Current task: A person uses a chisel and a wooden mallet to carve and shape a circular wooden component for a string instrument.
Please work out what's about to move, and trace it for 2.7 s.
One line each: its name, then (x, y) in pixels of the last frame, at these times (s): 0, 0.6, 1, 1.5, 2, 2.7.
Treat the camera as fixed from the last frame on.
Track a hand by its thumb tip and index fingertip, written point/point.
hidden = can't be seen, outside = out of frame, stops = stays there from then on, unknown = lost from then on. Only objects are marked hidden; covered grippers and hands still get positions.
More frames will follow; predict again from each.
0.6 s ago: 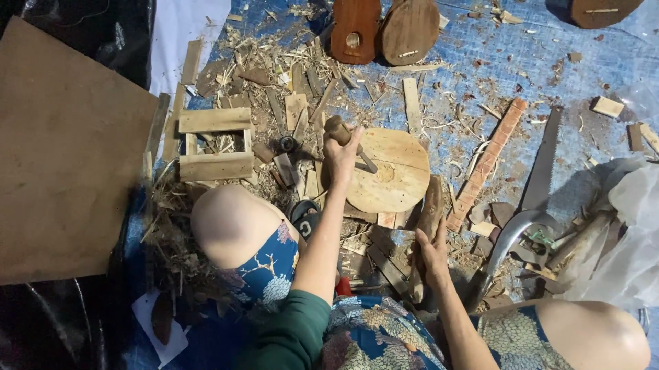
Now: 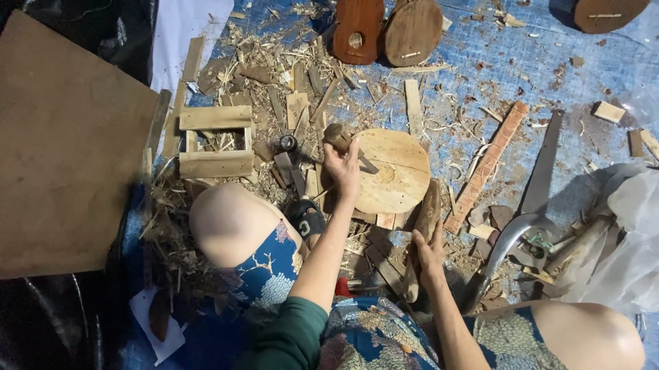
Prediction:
chisel with wooden handle: (349, 148) (418, 203) (414, 206) (418, 203) (410, 188) (401, 172)
wooden club mallet: (423, 236) (425, 242) (426, 242) (426, 243) (427, 240) (444, 201)
left hand: (361, 137)/(345, 134) (439, 214)/(449, 201) (441, 215)/(444, 216) (435, 210)/(447, 211) (432, 198)/(435, 192) (430, 176)/(425, 175)
right hand: (413, 231)/(440, 221) (423, 231)/(443, 225) (423, 233)/(429, 234) (421, 234)/(433, 229) (418, 230)/(449, 223) (436, 238)/(464, 205)

